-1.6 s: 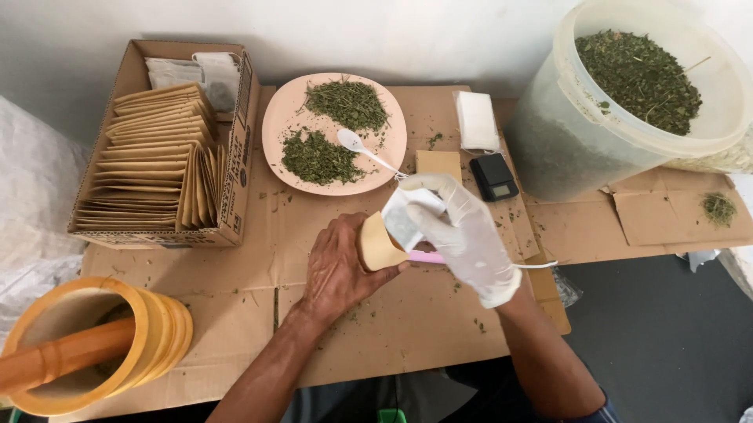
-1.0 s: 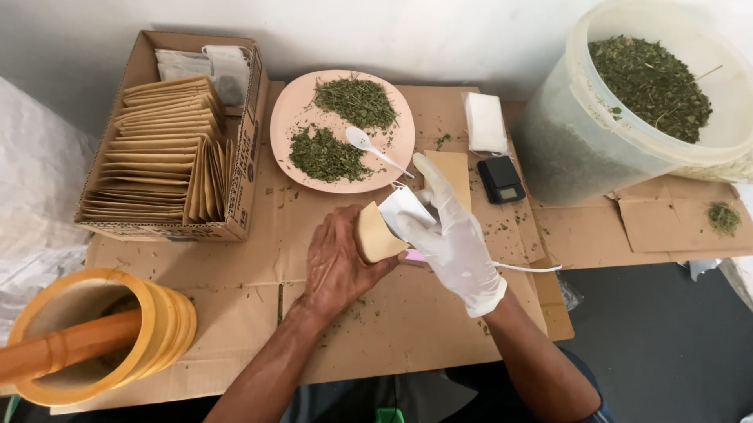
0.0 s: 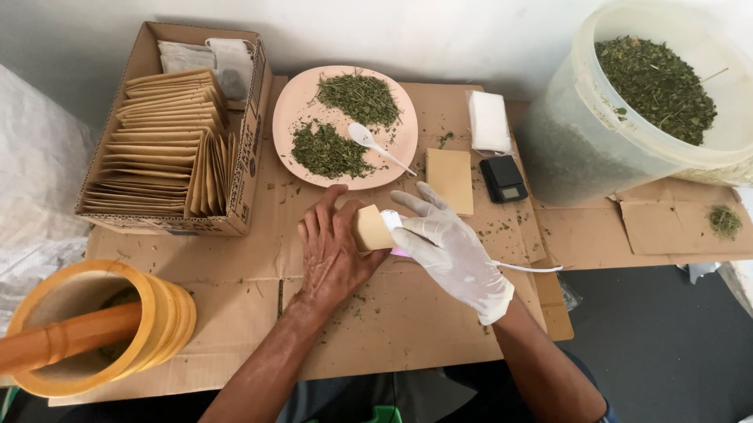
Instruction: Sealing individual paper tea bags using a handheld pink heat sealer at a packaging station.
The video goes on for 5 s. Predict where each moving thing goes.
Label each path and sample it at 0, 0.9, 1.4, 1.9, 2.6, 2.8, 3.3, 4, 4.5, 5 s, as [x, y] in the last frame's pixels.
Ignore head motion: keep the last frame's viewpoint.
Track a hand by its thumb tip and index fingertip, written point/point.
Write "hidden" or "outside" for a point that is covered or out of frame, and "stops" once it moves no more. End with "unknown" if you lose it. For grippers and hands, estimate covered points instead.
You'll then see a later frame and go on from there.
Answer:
brown kraft paper pouch: [372, 229] [389, 206] [384, 219] [383, 220] [384, 226] [388, 220] [366, 205] [391, 239] [388, 227] [394, 240]
left hand: [386, 249]/[359, 205] [371, 223]/[327, 169] [344, 216]/[358, 226] [337, 210]/[362, 223] [345, 215]/[369, 201] [370, 230]/[371, 215] [362, 221]/[358, 207] [376, 234]/[387, 216] [370, 233]/[382, 213] [365, 255]/[382, 231]
right hand: [392, 236]/[387, 236] [396, 218]/[392, 203] [383, 241]/[376, 223] [378, 232]/[369, 224] [377, 241]/[361, 223] [388, 243]/[372, 230] [406, 213]/[419, 176] [402, 232]/[408, 196] [404, 234]/[400, 217] [395, 245]/[409, 207]

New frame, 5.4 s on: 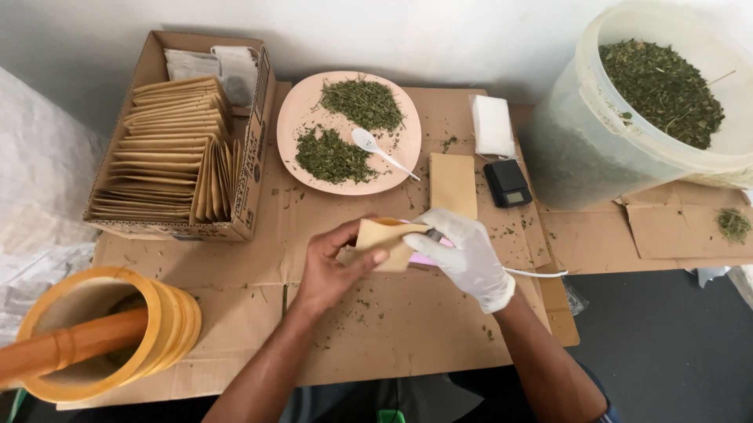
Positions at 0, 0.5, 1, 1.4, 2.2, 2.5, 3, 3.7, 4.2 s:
brown kraft paper pouch: [389, 243] [382, 261] [379, 271] [390, 271] [388, 285] [388, 287] [383, 288] [382, 284] [377, 285]
left hand: [388, 256]/[381, 221] [380, 232]/[384, 227] [376, 234]/[377, 224] [370, 243]/[369, 233] [370, 251]/[376, 240] [366, 254]/[374, 242] [362, 250]/[373, 242] [362, 242]/[374, 235] [358, 241]/[368, 233]
right hand: [400, 241]/[406, 230] [398, 241]/[400, 237] [401, 244]/[398, 229] [406, 240]/[397, 235] [393, 257]/[384, 235] [392, 256]/[383, 236] [394, 260]/[382, 238] [400, 256]/[388, 233] [396, 256]/[381, 242]

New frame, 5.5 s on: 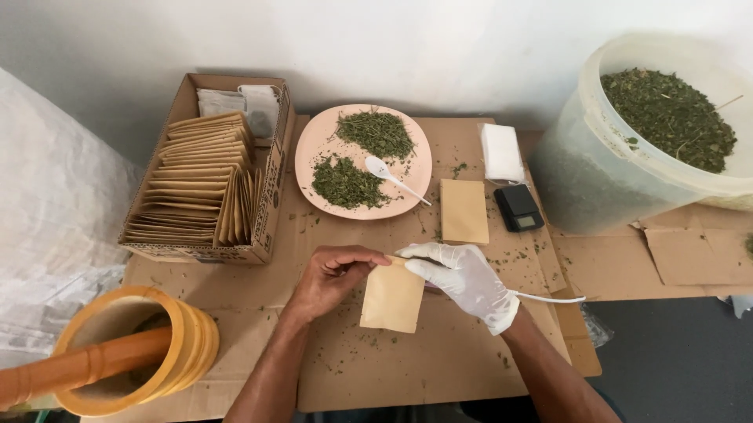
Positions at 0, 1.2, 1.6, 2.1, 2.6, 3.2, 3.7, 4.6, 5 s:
brown kraft paper pouch: [394, 295] [379, 285] [387, 255] [380, 246] [378, 254] [384, 256] [386, 258] [384, 261] [382, 264]
pink handheld heat sealer: [433, 288] [433, 288] [433, 288] [448, 280] [433, 251] [420, 241] [414, 242] [404, 247] [401, 248]
left hand: [373, 261]/[388, 256] [380, 249]/[380, 252] [378, 250]/[381, 244] [359, 242]/[369, 234] [364, 248]/[377, 243] [369, 249]/[382, 245] [368, 255]/[376, 238] [388, 249]/[389, 223] [387, 250]/[388, 226]
right hand: [403, 269]/[398, 254] [402, 265]/[398, 267] [429, 243]/[431, 232] [442, 301]/[451, 267] [425, 270]/[438, 235] [419, 255]/[427, 231] [421, 261]/[428, 236] [408, 262]/[411, 239] [408, 264]/[410, 240]

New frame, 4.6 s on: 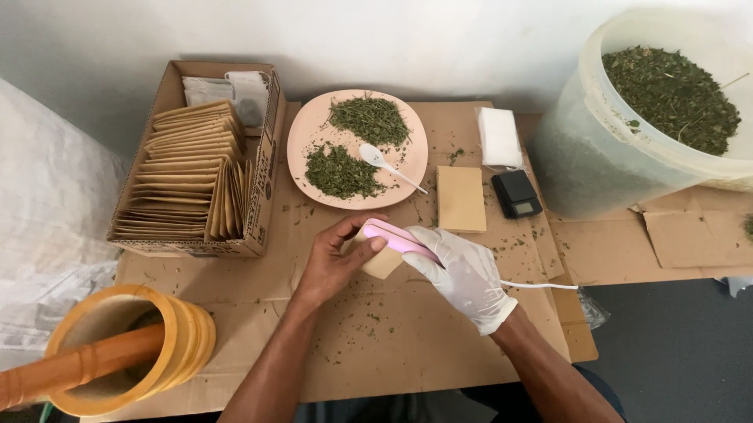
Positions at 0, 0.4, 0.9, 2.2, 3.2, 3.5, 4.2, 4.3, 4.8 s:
left hand: [385, 242]/[385, 216] [384, 244]/[384, 219] [376, 235]/[383, 222] [371, 231]/[380, 228] stops
right hand: [406, 255]/[408, 231] [405, 257]/[407, 232] [410, 249]/[413, 225] [414, 241]/[411, 225] [414, 240]/[410, 227] [414, 240]/[408, 230] [417, 240]/[407, 236] stops

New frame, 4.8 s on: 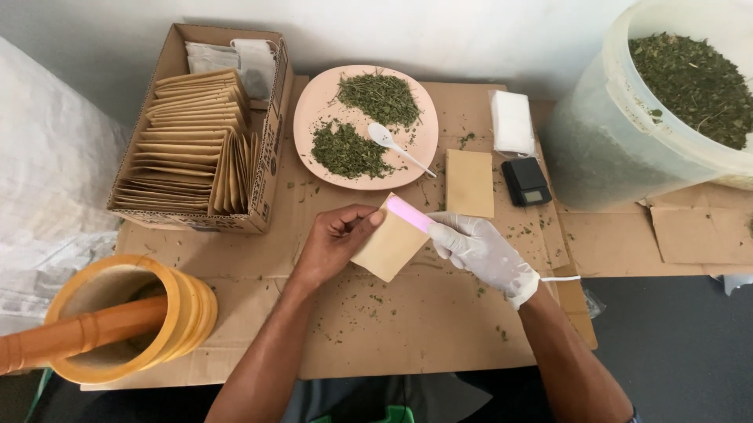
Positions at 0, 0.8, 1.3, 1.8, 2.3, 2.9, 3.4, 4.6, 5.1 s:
brown kraft paper pouch: [391, 241] [389, 241] [390, 241] [388, 242] [387, 242] [386, 242] [387, 242] [345, 198] [344, 200]
pink handheld heat sealer: [416, 219] [415, 220] [416, 220] [416, 219] [415, 217] [415, 216] [415, 216] [425, 232] [422, 229]
left hand: [380, 217]/[392, 214] [378, 219]/[388, 216] [380, 219]/[392, 216] [380, 217]/[391, 215] [378, 215]/[392, 213] [378, 213]/[392, 212] [378, 214]/[391, 213] [311, 183]/[325, 182] [311, 183]/[325, 181]
right hand: [428, 224]/[416, 224] [425, 226]/[416, 219] [425, 225]/[415, 219] [422, 222]/[419, 207] [424, 228]/[427, 207] [424, 228]/[427, 206] [422, 230]/[426, 208] [427, 252]/[430, 217] [422, 245]/[430, 209]

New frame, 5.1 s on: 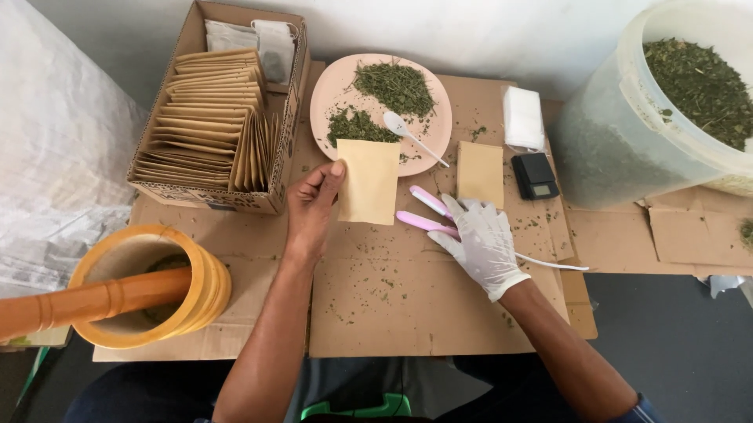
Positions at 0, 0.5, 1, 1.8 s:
brown kraft paper pouch: [367, 182] [416, 193] [417, 195] [425, 226]
pink handheld heat sealer: [435, 217] [450, 234] stops
left hand: [336, 164]/[348, 163] [384, 181]/[395, 179] [383, 182]/[393, 173] [391, 194]/[395, 219]
right hand: [435, 233]/[445, 198] [448, 199]/[443, 185] [446, 209]/[449, 202] [432, 214]/[435, 215]

